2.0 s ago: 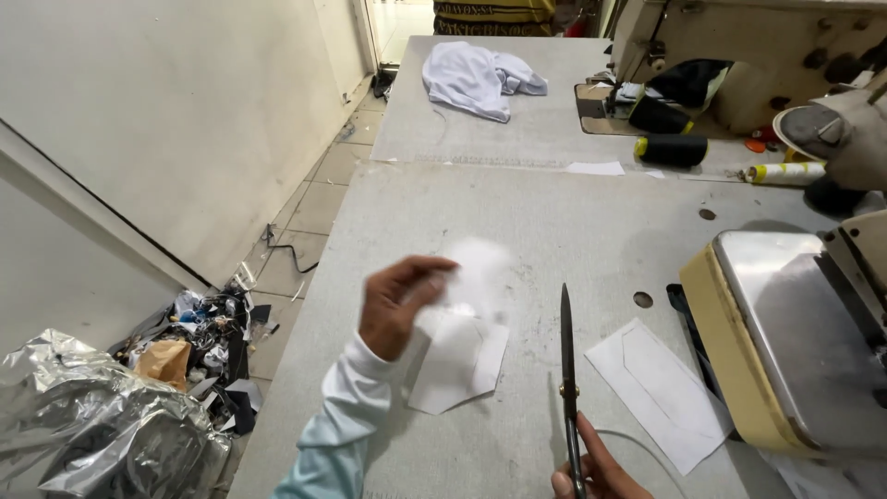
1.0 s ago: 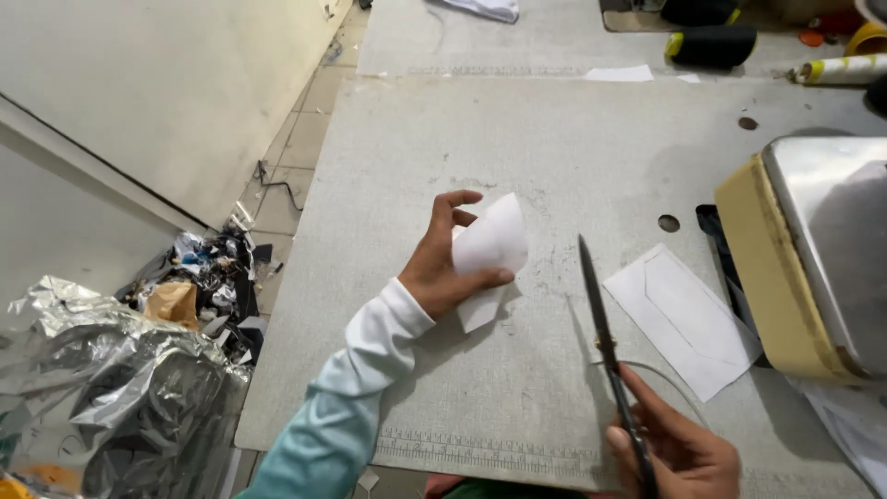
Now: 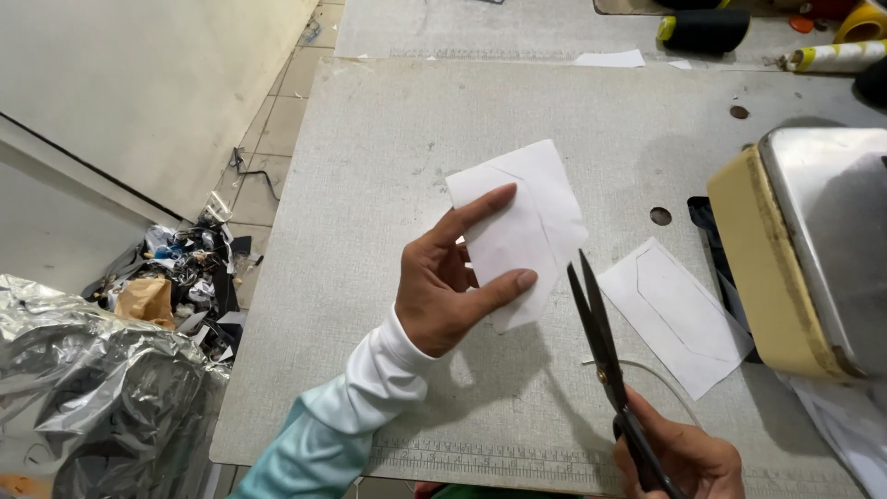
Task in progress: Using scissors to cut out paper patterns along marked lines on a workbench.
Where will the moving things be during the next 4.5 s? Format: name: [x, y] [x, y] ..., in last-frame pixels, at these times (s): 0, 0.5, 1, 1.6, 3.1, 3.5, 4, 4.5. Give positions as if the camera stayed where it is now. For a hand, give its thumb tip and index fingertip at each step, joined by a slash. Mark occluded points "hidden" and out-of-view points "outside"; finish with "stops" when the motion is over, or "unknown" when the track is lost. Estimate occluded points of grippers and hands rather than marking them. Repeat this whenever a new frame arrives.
white paper pattern with cut corner: [517, 233] [551, 246] [550, 250] [551, 251] [549, 248] [546, 245] [551, 246] [565, 256]
left hand: [529, 282]/[507, 193] [568, 303]/[541, 212] [570, 305]/[542, 214] [571, 308]/[543, 218] [566, 307]/[543, 218] [564, 302]/[540, 217] [565, 307]/[544, 220] [578, 321]/[559, 232]
right hand: [638, 483]/[628, 394] [631, 473]/[636, 398] [636, 480]/[645, 400] stops

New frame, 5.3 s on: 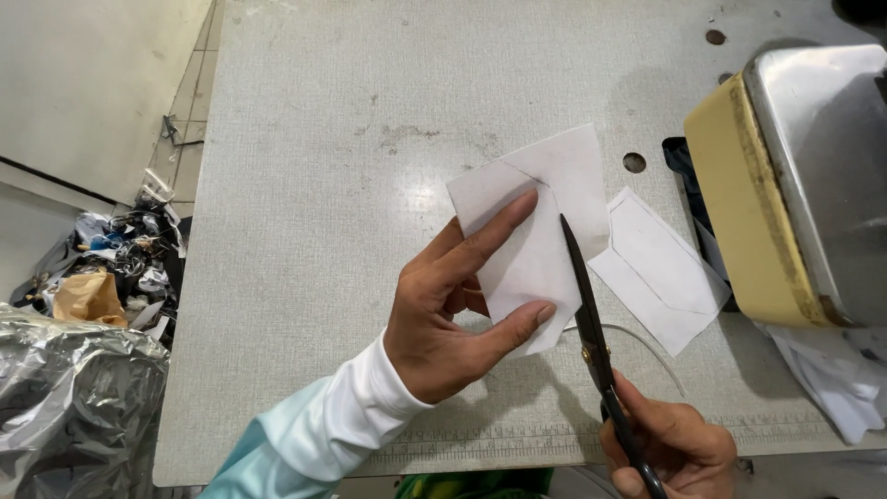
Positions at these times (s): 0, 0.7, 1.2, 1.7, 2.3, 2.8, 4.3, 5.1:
black tailor scissors: [596, 353] [600, 355] [606, 354] [604, 357] [604, 350] [586, 355] [591, 378] [590, 372]
white paper pattern with cut corner: [528, 237] [540, 248] [550, 261] [552, 261] [556, 263] [510, 271] [491, 297] [489, 297]
left hand: [549, 307]/[524, 206] [556, 318]/[534, 215] [562, 329]/[550, 226] [563, 331]/[552, 227] [573, 339]/[560, 234] [493, 266]/[490, 223] [486, 294]/[502, 260] [487, 289]/[499, 253]
right hand: [613, 468]/[629, 371] [608, 464]/[628, 372] [618, 470]/[637, 374] [615, 470]/[631, 376] [607, 463]/[630, 373] [602, 460]/[618, 382] [603, 486]/[617, 385] [606, 477]/[615, 383]

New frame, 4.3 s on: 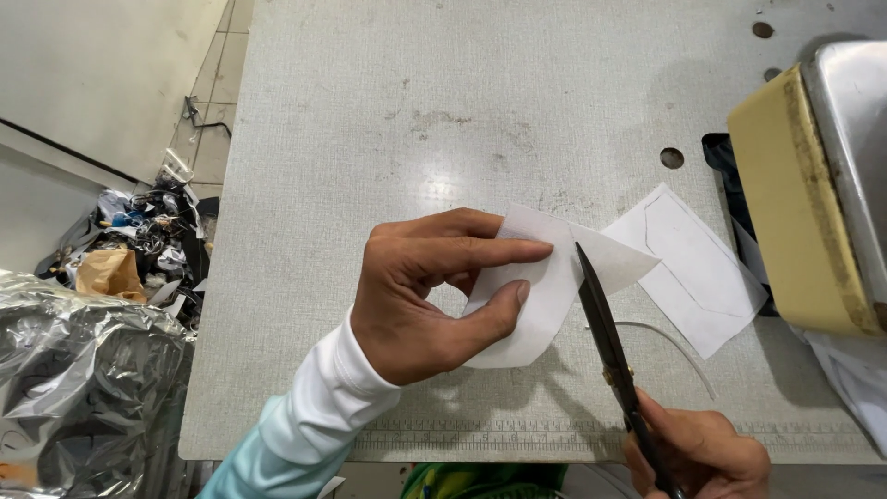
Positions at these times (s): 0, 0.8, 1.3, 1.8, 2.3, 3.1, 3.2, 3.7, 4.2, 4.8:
black tailor scissors: [618, 376] [616, 369] [618, 372] [620, 369] [616, 369] [633, 363] [631, 364] [628, 364] [628, 358] [594, 337]
white paper pattern with cut corner: [528, 287] [525, 287] [524, 302] [528, 305] [526, 305] [555, 281] [556, 281] [556, 283] [563, 280] [520, 201]
left hand: [522, 285]/[542, 250] [522, 279]/[539, 243] [530, 290]/[551, 256] [535, 292]/[553, 254] [535, 293]/[554, 254] [550, 279]/[544, 224] [554, 280]/[544, 226] [555, 280]/[543, 224] [563, 281]/[550, 225] [496, 219]/[452, 127]
right hand: [627, 484]/[644, 384] [630, 476]/[642, 382] [627, 457]/[648, 392] [636, 477]/[650, 381] [627, 472]/[650, 386] [649, 470]/[655, 383] [649, 479]/[656, 386] [631, 471]/[659, 381] [639, 478]/[656, 375] [590, 420]/[611, 340]

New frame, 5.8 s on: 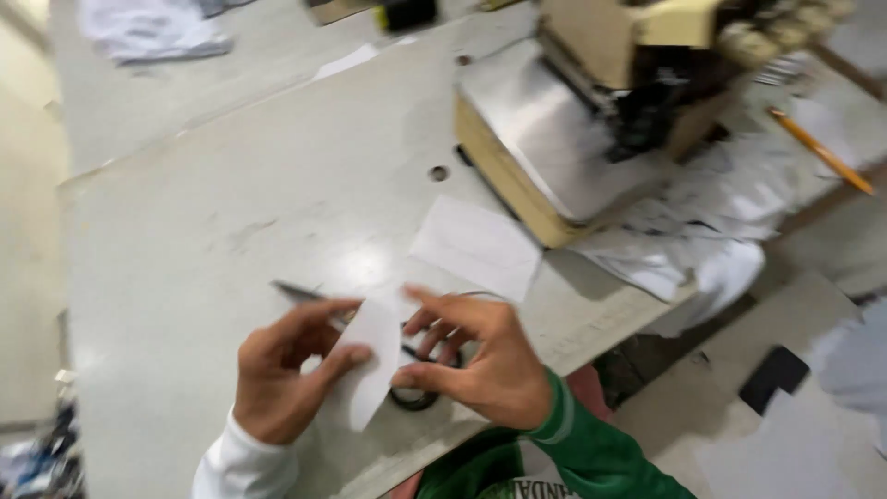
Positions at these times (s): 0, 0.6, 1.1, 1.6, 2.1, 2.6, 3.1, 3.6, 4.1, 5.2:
black tailor scissors: [363, 330] [363, 330] [363, 330] [363, 330] [363, 330] [358, 291] [355, 261] [343, 265] [343, 265] [465, 316]
white paper pattern with cut corner: [371, 355] [792, 193] hidden hidden hidden hidden hidden hidden hidden hidden
rectangular white paper with drawn outline: [477, 247] [477, 247] [477, 247] [477, 247] [477, 247] [493, 267] [530, 293] [475, 290] [395, 321] [321, 287]
left hand: [362, 344]/[346, 298] [345, 305]/[358, 299] [363, 307]/[367, 296] [369, 313]/[363, 302] [376, 311]/[372, 299] [405, 350]/[396, 298] [389, 319]/[383, 292] [406, 386]/[396, 296] [380, 341]/[377, 321] [290, 301]/[287, 281]
right hand: [399, 380]/[405, 296] [857, 196]/[858, 197] unknown

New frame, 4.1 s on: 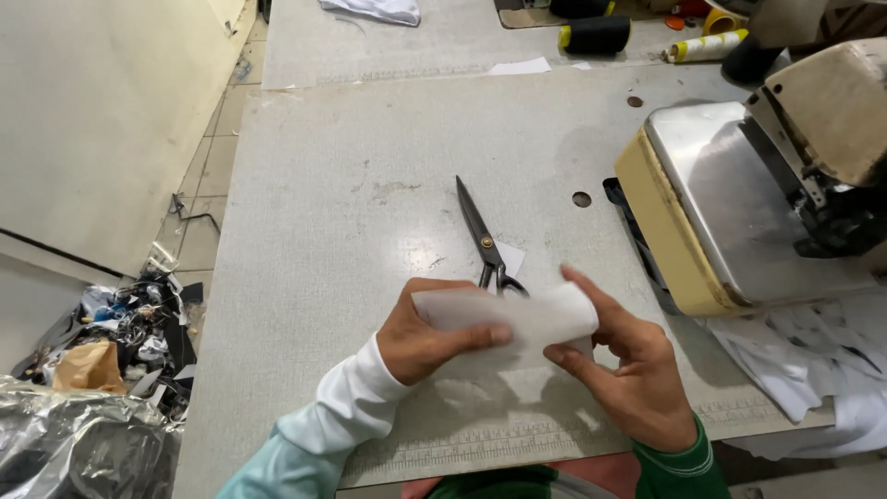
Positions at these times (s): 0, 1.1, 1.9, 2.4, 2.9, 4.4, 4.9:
black tailor scissors: [489, 249] [588, 343] [576, 391] [572, 387] [572, 401] [574, 427] [570, 436]
rectangular white paper with drawn outline: [507, 322] [454, 264] [483, 276] [477, 283] [475, 290] [467, 311] [477, 309]
left hand: [505, 335]/[503, 315] [437, 266]/[435, 247] [463, 281]/[459, 253] [463, 287]/[457, 260] [461, 296]/[456, 271] [456, 315]/[452, 280] [467, 315]/[463, 286]
right hand: [552, 349]/[570, 271] [619, 406]/[604, 318] [604, 436]/[570, 409] [598, 456]/[578, 433] [592, 434]/[560, 465] outside/[591, 443] outside/[588, 457]

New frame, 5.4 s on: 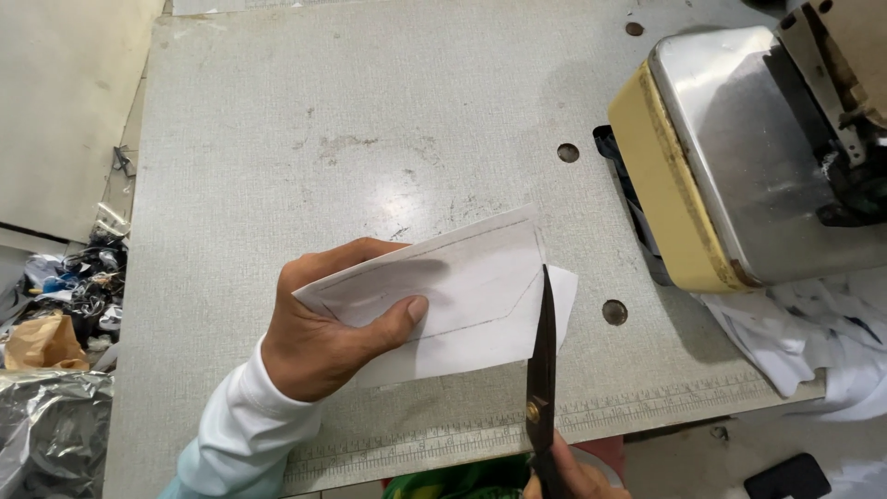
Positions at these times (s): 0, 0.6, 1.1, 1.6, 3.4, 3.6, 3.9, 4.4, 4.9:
black tailor scissors: [541, 412] [561, 419] [563, 421] [562, 430] [565, 418] [563, 419] [565, 418] [567, 408] [623, 328]
rectangular white paper with drawn outline: [437, 298] [430, 308] [433, 313] [430, 319] [427, 327] [426, 333] [429, 341] [435, 357] [457, 383]
left hand: [421, 310]/[412, 261] [416, 317]/[416, 274] [418, 323]/[415, 275] [416, 326]/[414, 286] [412, 335]/[414, 289] [412, 340]/[418, 300] [414, 345]/[421, 305] [418, 357]/[428, 320] [443, 385]/[449, 359]
right hand: outside/[553, 437] [565, 455]/[547, 432] [582, 442]/[555, 488] [571, 455]/[548, 481] [574, 463]/[595, 477] [580, 434]/[565, 490] [586, 441]/[566, 482] [591, 437]/[557, 451] [575, 468]/[633, 351]

